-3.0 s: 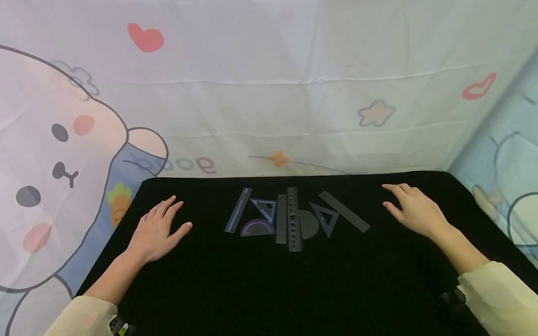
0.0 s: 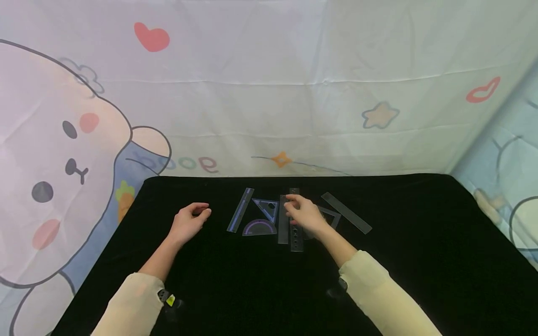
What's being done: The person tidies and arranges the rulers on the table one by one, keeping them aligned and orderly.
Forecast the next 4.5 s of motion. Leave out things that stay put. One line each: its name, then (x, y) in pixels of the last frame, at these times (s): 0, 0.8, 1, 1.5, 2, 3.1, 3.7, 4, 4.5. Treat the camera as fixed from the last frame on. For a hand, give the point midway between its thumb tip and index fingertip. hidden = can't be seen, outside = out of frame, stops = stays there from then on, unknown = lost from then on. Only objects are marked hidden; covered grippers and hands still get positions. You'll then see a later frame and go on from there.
left hand: (210, 204) (221, 204) (224, 204) (228, 202) (230, 202) (234, 203) (235, 205) (235, 205) (236, 209)
right hand: (283, 198) (263, 202) (258, 204) (250, 202) stops

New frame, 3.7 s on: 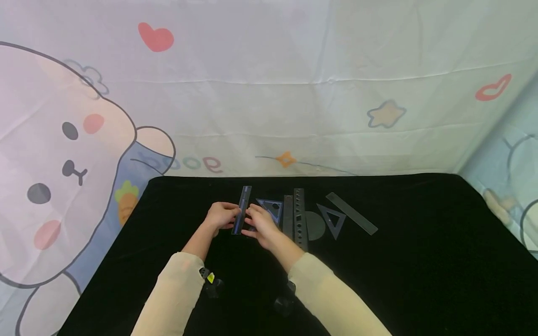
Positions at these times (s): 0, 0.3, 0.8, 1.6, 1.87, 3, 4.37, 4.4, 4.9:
clear ruler with blue stripe: (242, 209) (241, 209) (241, 213) (240, 226) (238, 229) (223, 250) (189, 273) (188, 274) (176, 280)
left hand: (239, 205) (239, 206) (240, 210) (238, 223) (238, 227) (223, 247) (191, 267) (190, 268) (178, 274)
right hand: (249, 204) (250, 203) (250, 205) (253, 202) (250, 203) (232, 219) (206, 237) (205, 238) (195, 242)

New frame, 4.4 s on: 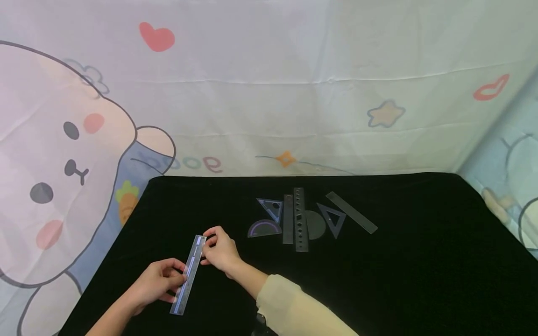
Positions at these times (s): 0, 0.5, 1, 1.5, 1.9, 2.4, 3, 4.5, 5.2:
clear ruler with blue stripe: (189, 273) (177, 279) (169, 283) (162, 286) stops
left hand: (191, 267) (179, 274) (171, 277) (164, 280) (163, 281) (162, 280) (162, 280) (195, 245) (217, 232)
right hand: (206, 237) (196, 242) (189, 243) (183, 245) (182, 247) (179, 247) (180, 248) (213, 233) (240, 217)

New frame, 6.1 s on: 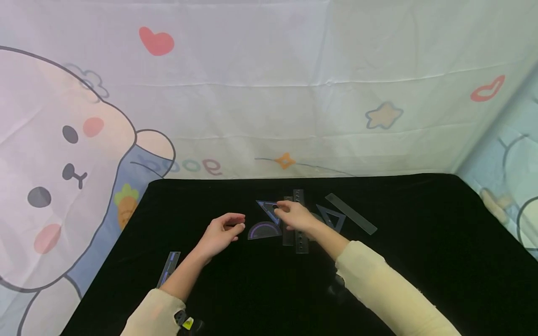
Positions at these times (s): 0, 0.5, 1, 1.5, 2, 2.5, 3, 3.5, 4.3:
short clear gray ruler: (288, 233) (288, 233) (288, 233) (288, 233) (288, 233) (290, 217) (291, 216) (293, 216) (292, 224)
left hand: (244, 218) (258, 212) (274, 211) (281, 213) (282, 211) (280, 210) (284, 213) (287, 216) (285, 225)
right hand: (274, 204) (285, 204) (289, 207) (290, 208) (289, 210) (291, 210) (292, 210) (293, 210) (293, 205)

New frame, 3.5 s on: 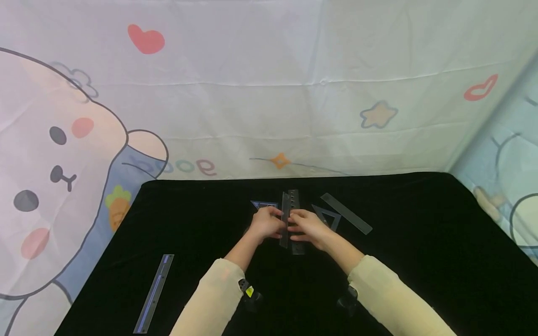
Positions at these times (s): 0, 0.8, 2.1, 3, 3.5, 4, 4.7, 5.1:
short clear gray ruler: (285, 220) (284, 229) (269, 243) (243, 258) (231, 264) (220, 270) (202, 277) (192, 284)
left hand: (282, 216) (280, 226) (266, 236) (242, 247) (231, 253) (221, 259) (206, 266) (198, 272)
right hand: (288, 210) (288, 205) (274, 211) (253, 219) (243, 224) (233, 229) (218, 234) (210, 240)

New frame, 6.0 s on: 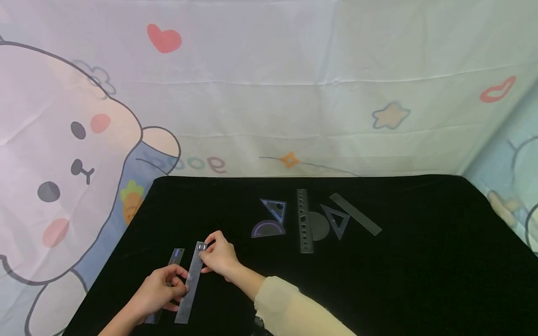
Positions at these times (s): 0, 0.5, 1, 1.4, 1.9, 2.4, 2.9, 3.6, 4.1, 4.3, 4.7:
short clear gray ruler: (192, 282) (186, 283) (182, 285) stops
left hand: (192, 276) (187, 278) (182, 280) (182, 280) (183, 281) (184, 279) (183, 278) (184, 267) (192, 254) (197, 251) (209, 244)
right hand: (205, 243) (202, 245) (201, 246) (200, 247) (200, 247) (200, 247) (200, 247) (201, 240) (208, 237) (212, 238) (219, 241)

